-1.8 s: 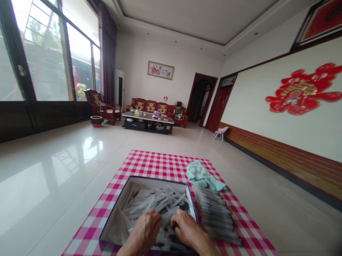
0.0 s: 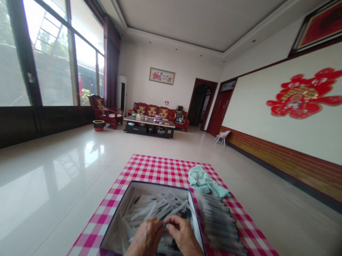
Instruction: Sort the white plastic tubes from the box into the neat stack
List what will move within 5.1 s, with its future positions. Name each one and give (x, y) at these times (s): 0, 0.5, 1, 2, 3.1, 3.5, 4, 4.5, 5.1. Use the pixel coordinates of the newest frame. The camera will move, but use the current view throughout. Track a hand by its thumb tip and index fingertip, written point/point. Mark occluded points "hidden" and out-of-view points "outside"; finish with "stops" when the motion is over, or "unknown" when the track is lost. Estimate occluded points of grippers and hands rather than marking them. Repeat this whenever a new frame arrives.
left hand: (161, 228)/(162, 236) (162, 227)/(163, 237) (161, 226)/(162, 235) (159, 227)/(166, 222) (160, 229)/(166, 226) (160, 230)/(165, 231) (161, 228)/(165, 234) (162, 228)/(164, 235) (158, 222)/(162, 221)
right hand: (168, 226)/(164, 225) (166, 226)/(162, 227) (170, 224)/(166, 225) (177, 236)/(170, 236) (176, 228)/(172, 228) (172, 228)/(167, 228) (171, 230)/(166, 229) (170, 230)/(166, 228) (168, 233)/(170, 214)

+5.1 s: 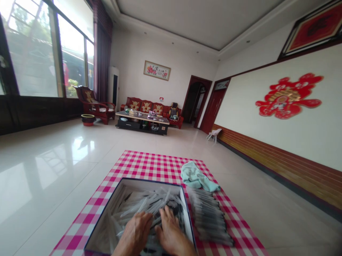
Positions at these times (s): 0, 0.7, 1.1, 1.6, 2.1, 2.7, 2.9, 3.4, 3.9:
translucent white pen tube: (151, 219) (147, 211) (147, 213) (148, 215) (147, 215) (153, 214) (153, 214) (153, 215) (153, 217)
left hand: (149, 219)/(153, 218) (145, 213)/(148, 210) (146, 215)/(149, 212) (146, 216)/(150, 215) (147, 215)/(151, 216) (151, 216)/(154, 217) (151, 216)/(155, 217) (150, 218)/(155, 221) (150, 220)/(153, 223)
right hand: (159, 229)/(161, 210) (170, 205)/(162, 205) (178, 211)/(172, 213) (177, 209)/(171, 208) (174, 213)/(169, 214) (160, 211)/(158, 207) (158, 213)/(156, 209) (156, 216)/(153, 212) (155, 216)/(153, 216)

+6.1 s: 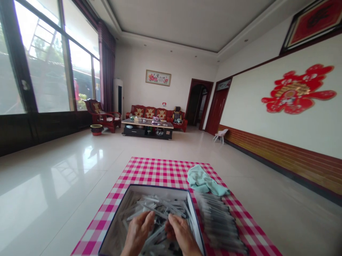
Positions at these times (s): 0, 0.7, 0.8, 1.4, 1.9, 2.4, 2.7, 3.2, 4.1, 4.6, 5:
translucent white pen tube: (151, 216) (146, 210) (147, 211) (147, 219) (149, 221) (151, 223) (152, 223) (157, 223) (158, 226) (158, 225) (159, 223)
left hand: (154, 212)/(155, 224) (151, 212)/(151, 211) (150, 213)/(151, 213) (148, 221)/(150, 222) (150, 223)/(150, 228) (151, 224)/(152, 229) (151, 224)/(152, 230) (153, 225)/(153, 232) (154, 227)/(152, 240) (152, 230)/(153, 237) (159, 225)/(155, 241)
right hand: (170, 214)/(166, 227) (169, 220)/(164, 224) (176, 219)/(170, 221) (181, 219)/(174, 218) (176, 220)/(171, 220) (171, 219)/(168, 221) (171, 212)/(167, 211) (167, 218)/(161, 216) (163, 220)/(157, 221) (161, 216)/(158, 221) (166, 217)/(159, 219)

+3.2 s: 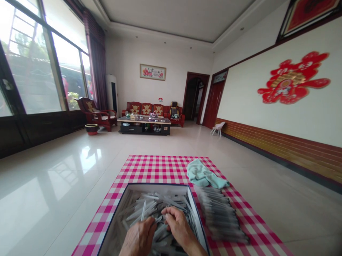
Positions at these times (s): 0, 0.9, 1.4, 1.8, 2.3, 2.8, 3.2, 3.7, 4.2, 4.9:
translucent white pen tube: (158, 220) (158, 224) (158, 223) (159, 222) (156, 216) (157, 216) (157, 216) (157, 216) (160, 209) (218, 217)
left hand: (153, 223)/(154, 229) (154, 225)/(153, 238) (153, 227)/(155, 235) (159, 223)/(156, 239) (157, 219)/(152, 233) (153, 221)/(155, 229) (149, 224)/(158, 217) (147, 227)/(156, 219) (150, 223)/(152, 202) (150, 221)/(153, 204)
right hand: (167, 214)/(162, 213) (163, 217)/(158, 219) (162, 214)/(158, 218) (166, 215)/(159, 217) (161, 208)/(156, 210) (161, 209)/(156, 210) (161, 209)/(157, 209) (160, 207)/(156, 210) (155, 208)/(153, 209) (225, 218)/(216, 217)

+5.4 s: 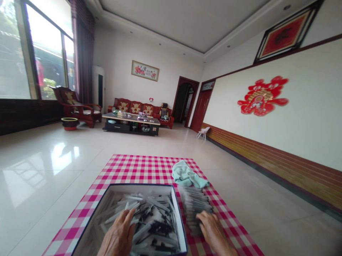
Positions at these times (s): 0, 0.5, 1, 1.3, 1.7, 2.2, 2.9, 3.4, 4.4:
translucent white pen tube: hidden hidden hidden hidden (134, 215) (135, 213) (140, 217) (144, 217) (146, 214)
thin pen ink refill: hidden hidden hidden hidden hidden hidden hidden (165, 200) (155, 206)
left hand: (131, 223)/(136, 209) (130, 222)/(135, 213) (130, 223)/(136, 218) (129, 224)/(136, 219) (135, 219)/(140, 217) (136, 210)/(138, 214) (144, 216)/(145, 225) (147, 220)/(149, 214) (143, 218)/(147, 216)
right hand: (205, 223)/(196, 218) (170, 208)/(166, 204) (166, 207)/(165, 202) (166, 208)/(163, 200) (163, 211)/(157, 204) (150, 224)/(142, 224) (161, 214)/(163, 207) (171, 188)/(167, 193) (163, 197)/(159, 204)

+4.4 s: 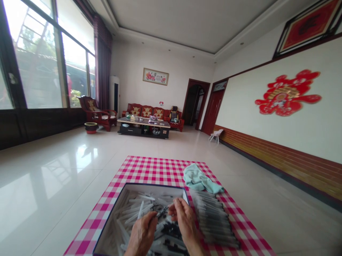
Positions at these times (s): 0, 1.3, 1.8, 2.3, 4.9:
right hand: (175, 199)/(171, 205) (170, 232)/(165, 232) (167, 218)/(163, 215) (166, 219)/(162, 216) (178, 200)/(172, 219)

